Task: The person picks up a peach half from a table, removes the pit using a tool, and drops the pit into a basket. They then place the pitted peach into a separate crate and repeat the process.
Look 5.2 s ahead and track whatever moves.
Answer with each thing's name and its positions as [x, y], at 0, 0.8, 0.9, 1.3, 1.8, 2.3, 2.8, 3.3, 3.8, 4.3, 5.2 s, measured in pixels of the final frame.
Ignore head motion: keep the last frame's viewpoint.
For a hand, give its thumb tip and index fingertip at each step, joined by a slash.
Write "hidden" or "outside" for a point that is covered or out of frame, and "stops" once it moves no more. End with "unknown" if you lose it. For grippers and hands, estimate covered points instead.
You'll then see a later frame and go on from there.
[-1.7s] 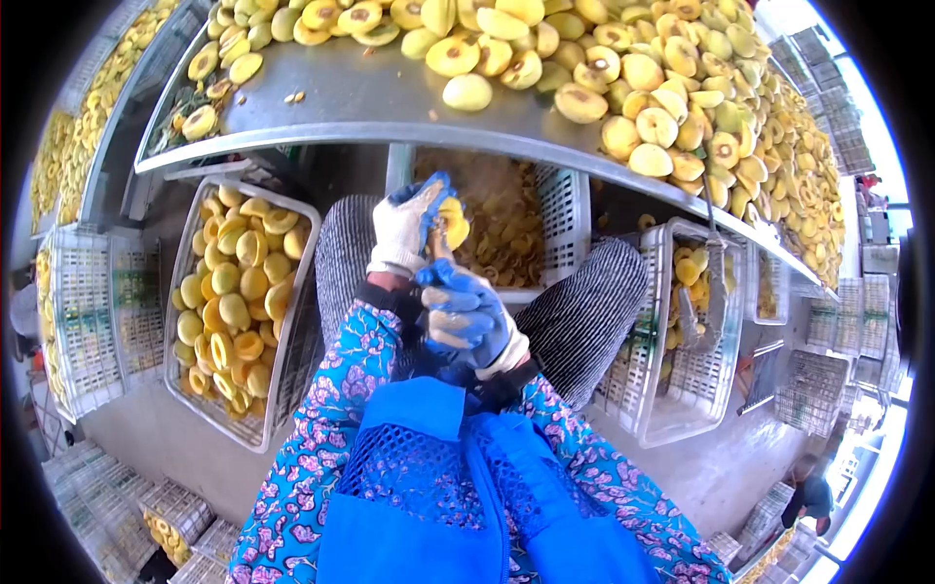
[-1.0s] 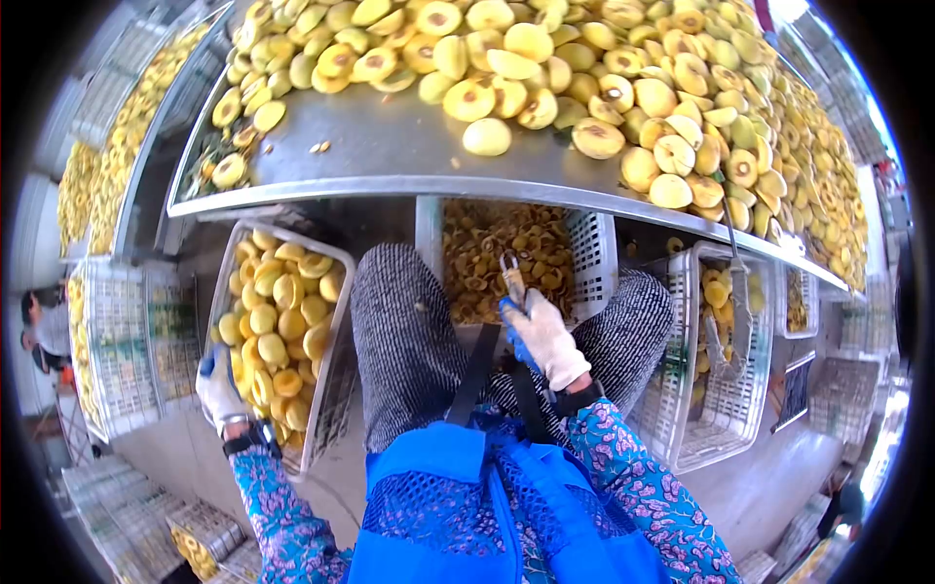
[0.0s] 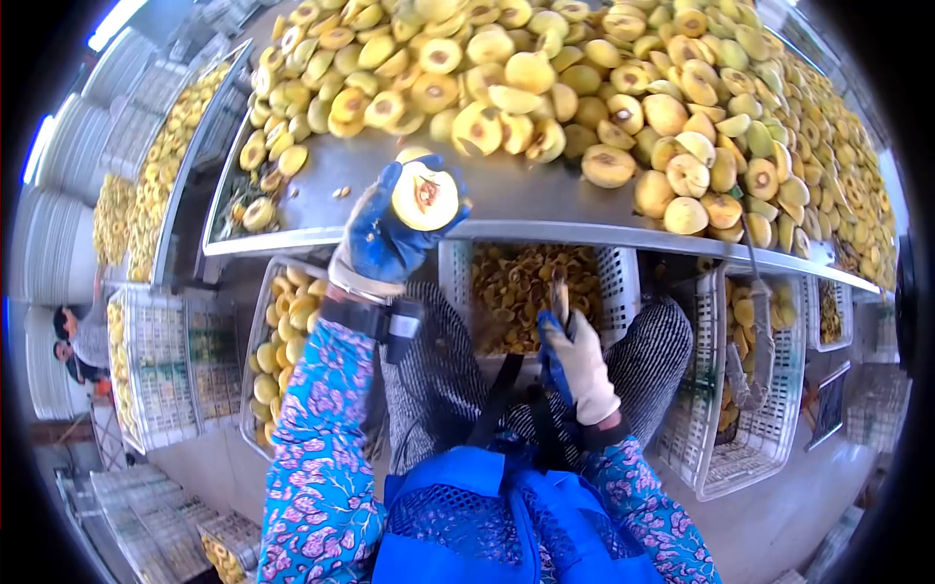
pitting tool: [560, 299] [458, 323] [461, 331] [466, 352] [454, 371] [454, 353] [536, 326] [538, 309] [459, 301] [458, 327] [475, 355]
yellow peach half: [425, 196] [440, 297] [448, 304] [466, 316] [463, 338] [438, 312] hidden hidden hidden hidden hidden
yellow peach half: [413, 155] [413, 155] [413, 155] [413, 155] [413, 155] [413, 155] [413, 155] [409, 171] [416, 282] [461, 294] [471, 319]
left hand: [399, 176]/[433, 160] [405, 270]/[443, 269] [420, 272]/[448, 282] [456, 273]/[465, 285] [468, 302]/[473, 312] [409, 270]/[426, 279] [276, 306]/[264, 303] [416, 176]/[402, 152] [354, 263]/[404, 246] [402, 280]/[449, 274] [444, 292]/[469, 305]
right hand: [542, 323]/[549, 331] [460, 366]/[479, 352] [461, 375]/[480, 361] [455, 379]/[461, 387] [459, 386]/[448, 407] [482, 369]/[457, 394] [527, 343]/[539, 343] [532, 334]/[536, 340] [451, 336]/[476, 322] [458, 343]/[476, 327] [471, 390]/[484, 387]

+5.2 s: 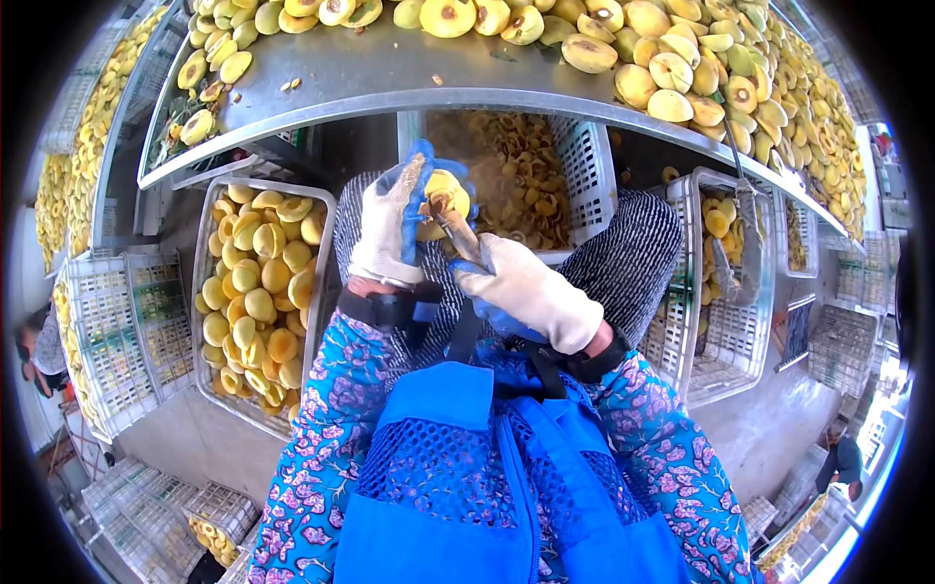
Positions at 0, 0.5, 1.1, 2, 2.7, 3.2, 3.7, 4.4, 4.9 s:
pitting tool: [457, 231] [448, 244] [508, 185] [500, 199] [509, 178] [444, 187] [452, 223] [452, 215] [442, 230]
yellow peach half: [444, 200] [448, 214] [289, 204] hidden hidden hidden hidden hidden hidden
yellow peach half: [337, 9] [337, 9] [337, 9] hidden [326, 106] [420, 160] [445, 182] [435, 188] [448, 199]
left hand: [423, 152]/[450, 171] [452, 163]/[462, 188] [296, 192]/[292, 174] [371, 22]/[346, 7] [278, 85]/[325, 66] [373, 121]/[418, 117] [429, 140]/[442, 144] [435, 137]/[460, 148] [422, 143]/[458, 161]
right hand: [457, 272]/[470, 270] [461, 268]/[447, 294] [510, 215]/[491, 230] [499, 222]/[506, 232] [498, 210]/[507, 218] [446, 235]/[469, 220] [446, 258]/[461, 258] [452, 245]/[443, 266] [469, 252]/[444, 285]

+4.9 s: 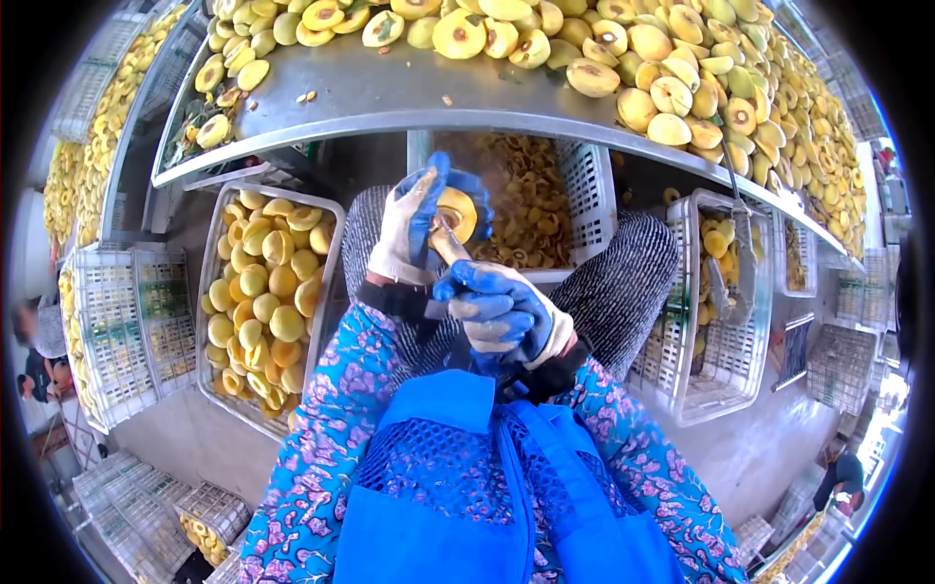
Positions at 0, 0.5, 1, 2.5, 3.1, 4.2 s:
pitting tool: [447, 245] [500, 235] [514, 223] [456, 224] [468, 262] [500, 237]
yellow peach half: [453, 216] [248, 306] hidden hidden hidden hidden
peach half with leaf: [383, 29] [383, 29] [383, 29] [436, 202] [455, 233] hidden
left hand: [431, 162]/[464, 181] [232, 273]/[242, 274] [368, 30]/[356, 25] [390, 159]/[444, 159] [460, 182]/[477, 209] [238, 286]/[233, 277]
right hand: [471, 267]/[447, 297] [491, 254]/[501, 264] [506, 242]/[512, 251] [459, 265]/[481, 253] [476, 287]/[459, 304] [494, 258]/[502, 267]

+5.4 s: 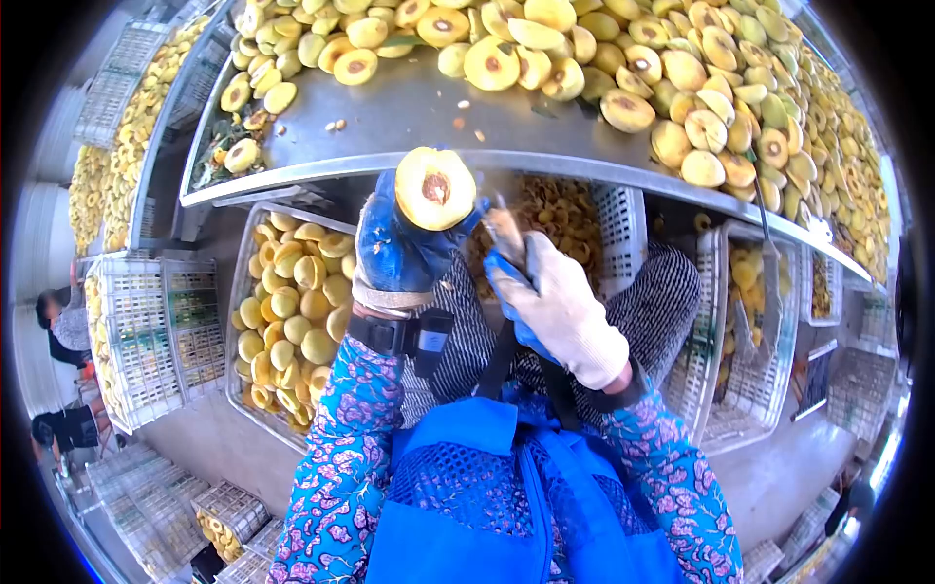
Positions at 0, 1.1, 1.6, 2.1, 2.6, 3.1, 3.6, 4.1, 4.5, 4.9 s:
pitting tool: [503, 231] [509, 268] [538, 234] [506, 242] [572, 229] [499, 263] [501, 307] [486, 305] [480, 302] [503, 280]
yellow peach half: [435, 188] [465, 248] [480, 265] [478, 248] [476, 233] [484, 240] [500, 276] [493, 276] [501, 266] [275, 337]
left hand: [401, 176]/[436, 154] [406, 205]/[482, 193] [426, 222]/[493, 216] [471, 231]/[490, 222] [431, 192]/[483, 191] [444, 203]/[486, 210] [504, 234]/[505, 245] [482, 236]/[500, 243] [494, 229]/[496, 235] [245, 331]/[247, 323]
right hand: [498, 268]/[517, 262] [491, 302]/[511, 268] [510, 276]/[533, 235] [504, 273]/[517, 245] [553, 255]/[572, 253] [497, 301]/[520, 290] [491, 338]/[496, 340] [495, 323]/[481, 345] [506, 315]/[485, 335] [512, 300]/[496, 318]

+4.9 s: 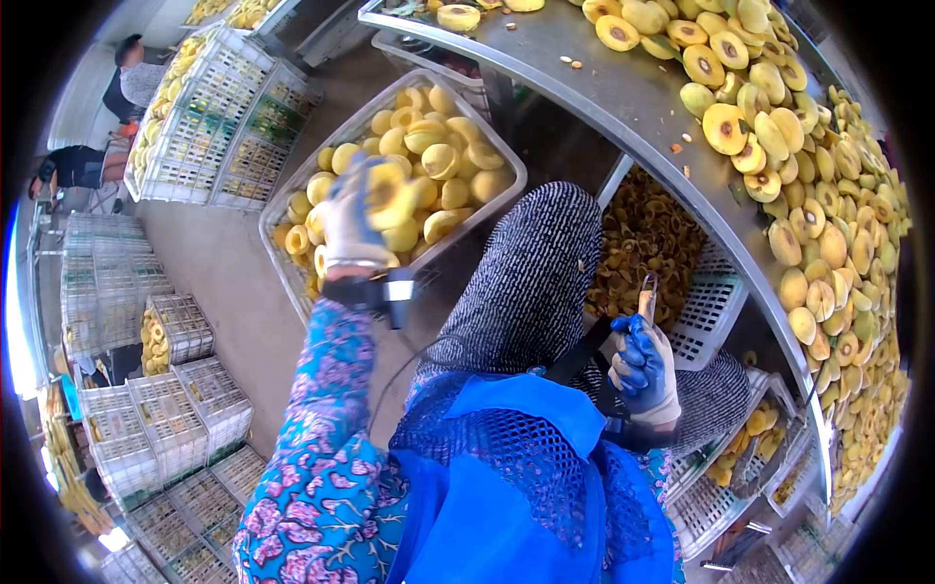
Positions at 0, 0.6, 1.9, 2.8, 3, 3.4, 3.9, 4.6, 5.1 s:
pitting tool: [647, 299] [652, 313] [762, 300] [650, 307] [649, 330] [648, 313] [671, 297] [648, 307] [677, 312]
yellow peach half: hidden hidden [737, 278] [670, 280] [657, 303] [667, 282] [671, 247] hidden hidden
left hand: [366, 169]/[372, 162] [633, 92]/[623, 68] [739, 253]/[741, 239] [685, 259]/[679, 250] [689, 292]/[677, 281] [689, 274]/[674, 264] [662, 202]/[668, 209] [266, 186]/[267, 185] [719, 110]/[710, 88]
right hand: [643, 320]/[619, 325] [643, 318]/[631, 325] [753, 304]/[735, 309] [630, 338]/[636, 343] [640, 347]/[631, 357] [654, 332]/[635, 340] [682, 326]/[666, 339] [641, 314]/[624, 321] [663, 321]/[652, 324]

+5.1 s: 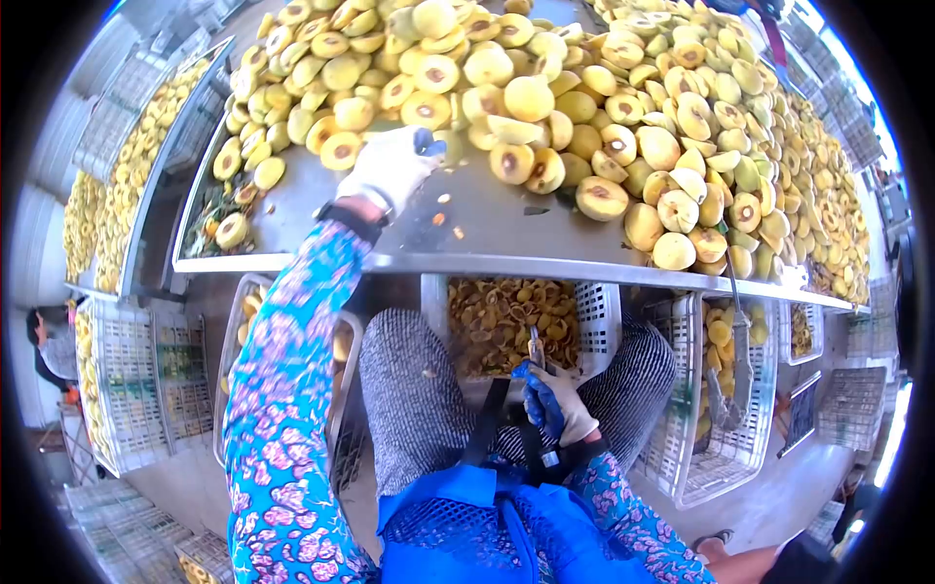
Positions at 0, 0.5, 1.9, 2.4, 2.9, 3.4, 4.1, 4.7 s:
pitting tool: [536, 347] [539, 342] [474, 386] [472, 389] [489, 398] [503, 373] [528, 357] [515, 328]
greenish peach half: [430, 157] [415, 170] [472, 343] [473, 346] [439, 323] [269, 432] hidden hidden
yellow peach half: hidden hidden [444, 219] [444, 219] [444, 219] [444, 219] [444, 219] [401, 280]
left hand: [437, 160]/[422, 144] [418, 163]/[416, 155] [447, 318]/[467, 321] [461, 312]/[482, 315] [404, 292]/[442, 292] [253, 427]/[257, 417] [445, 229]/[423, 194] [352, 253]/[406, 235]
right hand: [528, 364]/[521, 373] [531, 361]/[521, 365] [461, 414]/[464, 421] [470, 416]/[468, 423] [509, 416]/[484, 440] [499, 392]/[507, 398] [520, 377]/[524, 383] [504, 367]/[511, 372]

